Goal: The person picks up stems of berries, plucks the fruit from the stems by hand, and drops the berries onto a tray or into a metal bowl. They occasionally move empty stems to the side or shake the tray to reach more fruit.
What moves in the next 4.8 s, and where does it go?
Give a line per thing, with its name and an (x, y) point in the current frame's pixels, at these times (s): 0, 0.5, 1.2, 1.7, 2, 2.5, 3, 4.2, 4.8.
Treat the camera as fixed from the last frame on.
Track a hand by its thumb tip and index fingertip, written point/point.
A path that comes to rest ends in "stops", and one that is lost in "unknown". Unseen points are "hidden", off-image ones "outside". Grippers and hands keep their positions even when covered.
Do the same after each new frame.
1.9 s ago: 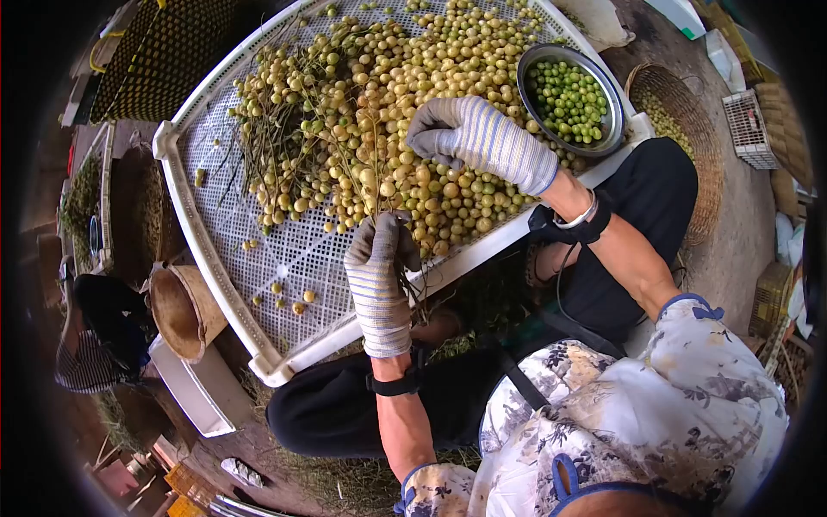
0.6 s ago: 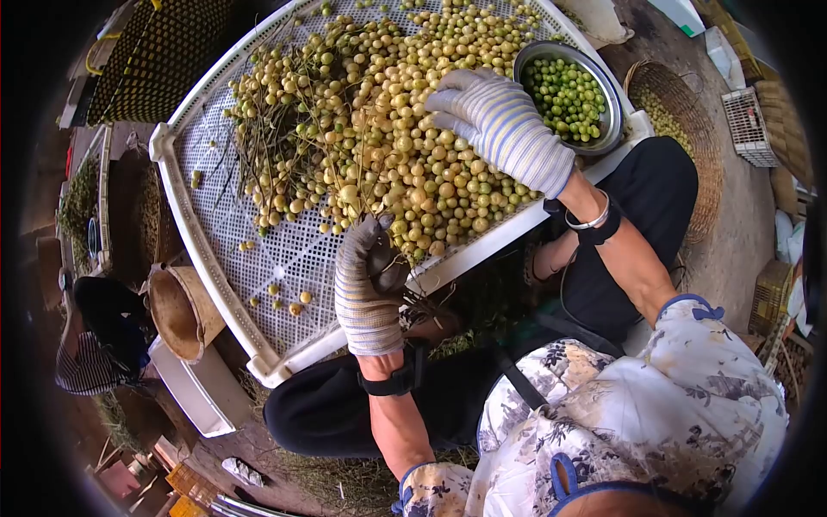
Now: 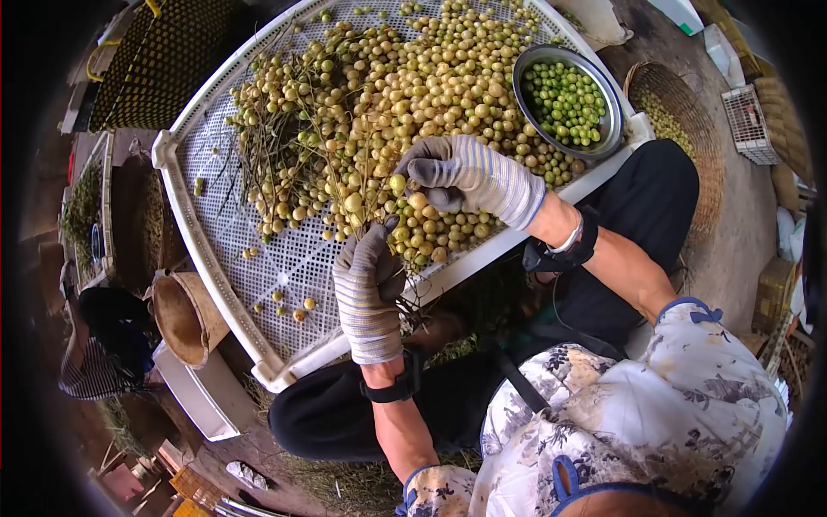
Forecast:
bunch of berry stems: (370, 216) (358, 217) (362, 221) (352, 218) (343, 221) (355, 219) (359, 220) (370, 218) (375, 216)
left hand: (377, 228)/(388, 228) (367, 231)/(378, 227) (367, 236)/(373, 231) (356, 233)/(370, 234) (345, 239)/(361, 234) (358, 237)/(372, 233) (362, 236)/(376, 228) (377, 227)/(396, 227) (386, 227)/(394, 219)
right hand: (417, 167)/(402, 180) (416, 168)/(404, 173) (400, 189)/(376, 201) (403, 196)/(386, 203) (442, 127)/(410, 131) (417, 168)/(411, 190) (391, 202)/(384, 209) (381, 206)/(370, 197) (402, 184)/(392, 167)

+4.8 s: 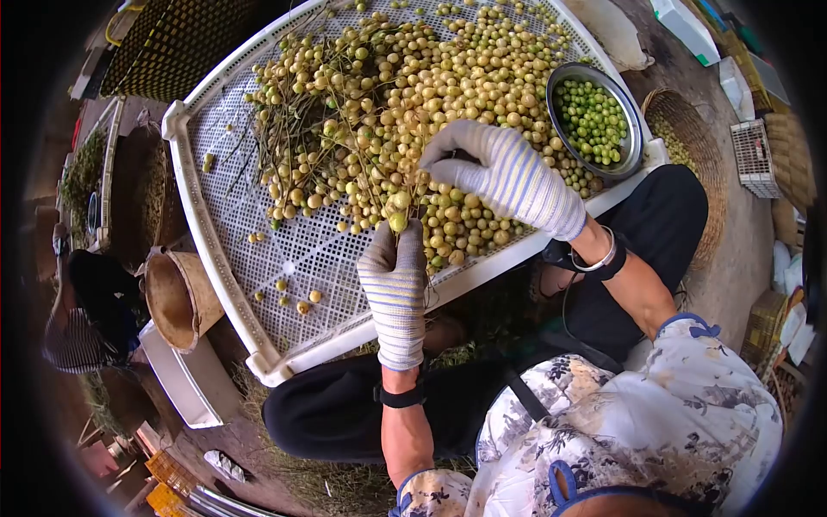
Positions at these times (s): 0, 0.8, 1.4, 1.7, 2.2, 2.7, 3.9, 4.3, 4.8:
bunch of berry stems: (403, 211) (414, 213) (422, 208) (420, 218) (415, 205) (424, 210) (414, 212) (401, 212) (401, 211)
left hand: (414, 223)/(421, 216) (423, 226)/(420, 219) (432, 228)/(427, 219) (432, 225)/(431, 221) (406, 217)/(432, 222) (439, 224)/(449, 221) (433, 223)/(440, 222) (409, 219)/(412, 241) (417, 222)/(428, 224)
right hand: (438, 181)/(429, 162) (431, 193)/(412, 152) (452, 112)/(451, 89) (412, 210)/(398, 191) (460, 179)/(461, 162) (452, 192)/(430, 180) (452, 173)/(442, 183) (450, 208)/(438, 215) (452, 169)/(446, 183)

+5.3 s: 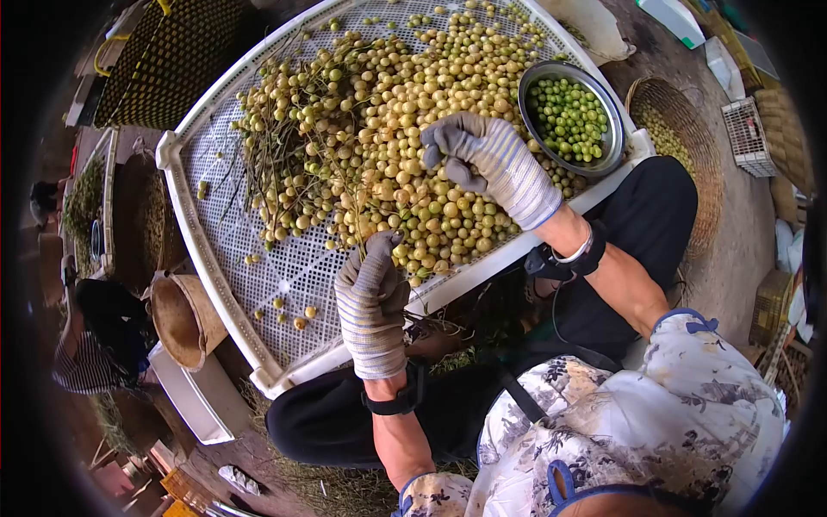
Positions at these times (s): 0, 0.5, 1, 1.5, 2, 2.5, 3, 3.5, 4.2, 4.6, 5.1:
bunch of berry stems: (366, 230) (375, 232) (375, 228) (373, 230) (360, 238) (379, 228) (395, 231) (396, 226) (406, 238) (406, 241) (413, 235)
left hand: (380, 241)/(392, 241) (378, 248)/(392, 248) (389, 239)/(401, 239) (395, 244)/(404, 241) (378, 247)/(390, 244) (378, 241)/(388, 230) (401, 242)/(392, 227) (398, 230)/(402, 228) (390, 225)/(404, 224) (388, 226)/(403, 219) (409, 226)/(416, 224)
right hand: (443, 137)/(432, 143) (419, 233)/(406, 232) (435, 161)/(420, 171) (452, 124)/(443, 115) (442, 209)/(429, 221) (428, 154)/(413, 125) (397, 226)/(386, 211) (407, 229)/(401, 212) (417, 222)/(411, 221) (433, 163)/(426, 183) (412, 214)/(407, 206)

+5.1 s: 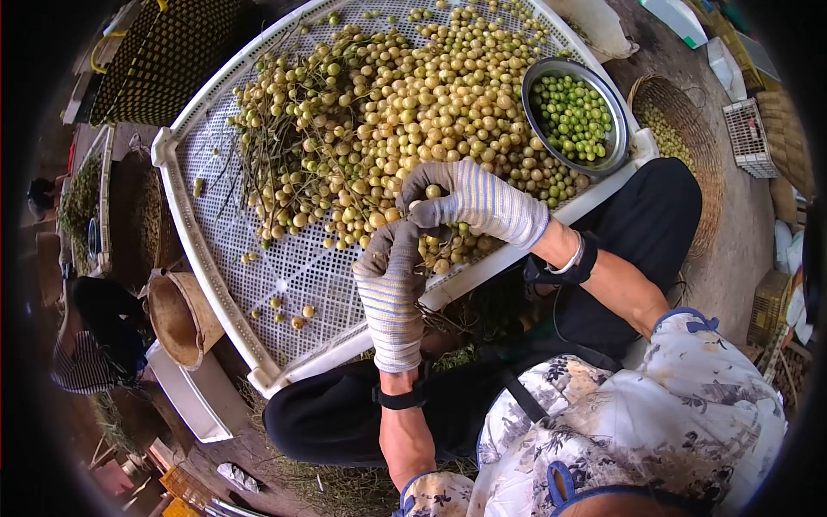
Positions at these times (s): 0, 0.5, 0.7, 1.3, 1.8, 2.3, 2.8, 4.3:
bunch of berry stems: (413, 235) (420, 245) (426, 245) (422, 243) (403, 388) hidden hidden hidden
thin stem with yellow-green berries: hidden hidden hidden hidden hidden (356, 219) (357, 191) (395, 231)
left hand: (409, 226)/(417, 224) (414, 247)/(419, 235) (416, 245)/(426, 228) (414, 243)/(426, 245) (286, 317)/(315, 308) outside outside/(307, 505) (393, 237)/(397, 234)
right hand: (413, 214)/(407, 206) (434, 216)/(383, 205) (420, 222)/(403, 223) (421, 176)/(403, 195) (479, 61)/(454, 67) (350, 218)/(374, 221) (360, 154)/(381, 164) (411, 163)/(409, 145)

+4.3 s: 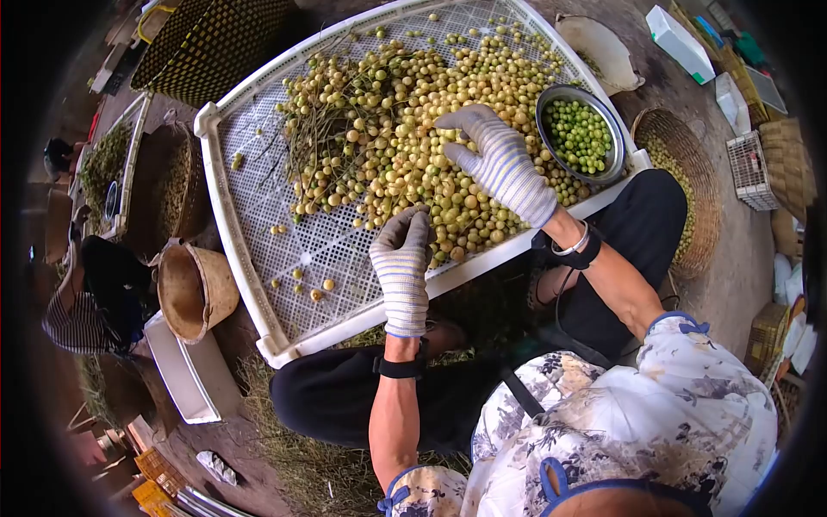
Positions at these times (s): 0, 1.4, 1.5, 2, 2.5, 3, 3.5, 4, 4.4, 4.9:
thin stem with yellow-green berries: (424, 209) (457, 239) (456, 239) (461, 237) (456, 228) (455, 230) (445, 234) (432, 235) stops
left hand: (422, 214)/(425, 214) (441, 226)/(446, 231) (442, 223)/(442, 230) (447, 218)/(446, 228) (437, 208)/(441, 220) (433, 210)/(437, 221) (434, 204)/(437, 212) (413, 204)/(417, 205) (418, 203)/(423, 207) (417, 207)/(423, 213)
right hand: (445, 152)/(445, 138) (497, 150)/(484, 159) (491, 175)/(477, 179) (509, 165)/(488, 181) (508, 178)/(496, 154) (481, 197)/(470, 199) (465, 223)/(446, 233) (487, 176)/(464, 190) (464, 218)/(452, 217) (489, 172)/(473, 178)

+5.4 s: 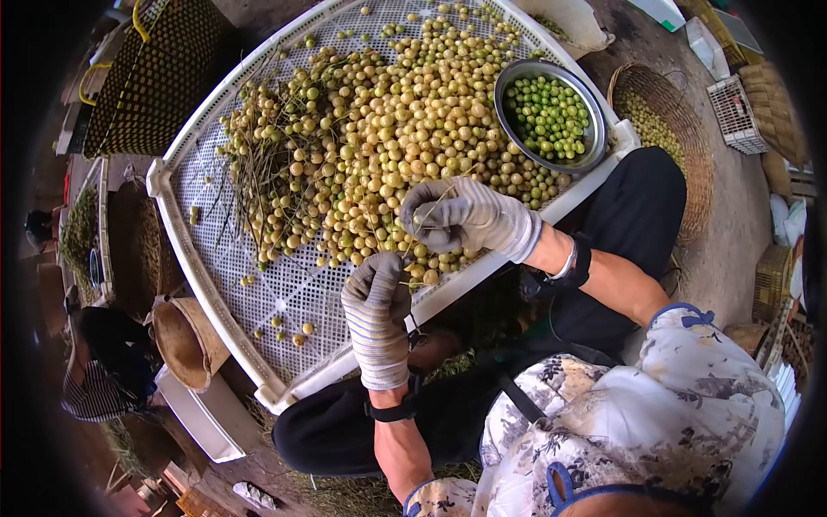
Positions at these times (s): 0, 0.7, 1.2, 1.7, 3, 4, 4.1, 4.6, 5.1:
thin stem with yellow-green berries: (407, 282) (393, 284) (378, 277) (381, 252) (393, 266) (410, 286) (406, 289) (397, 289) (399, 298)
left hand: (390, 257)/(395, 273) (340, 269)/(371, 269) (364, 228)/(366, 228) (371, 243)/(377, 234) (372, 248)/(376, 247) (387, 248)/(395, 247) (376, 248)/(387, 245) (357, 249)/(368, 246) (342, 255)/(356, 245)
right hand: (426, 210)/(411, 221) (429, 171)/(411, 180) (414, 176)/(414, 161) (397, 206)/(384, 204) (390, 237)/(390, 236) (395, 184)/(383, 166) (396, 168)/(391, 134) (397, 263)/(407, 250) (404, 283)/(391, 269)

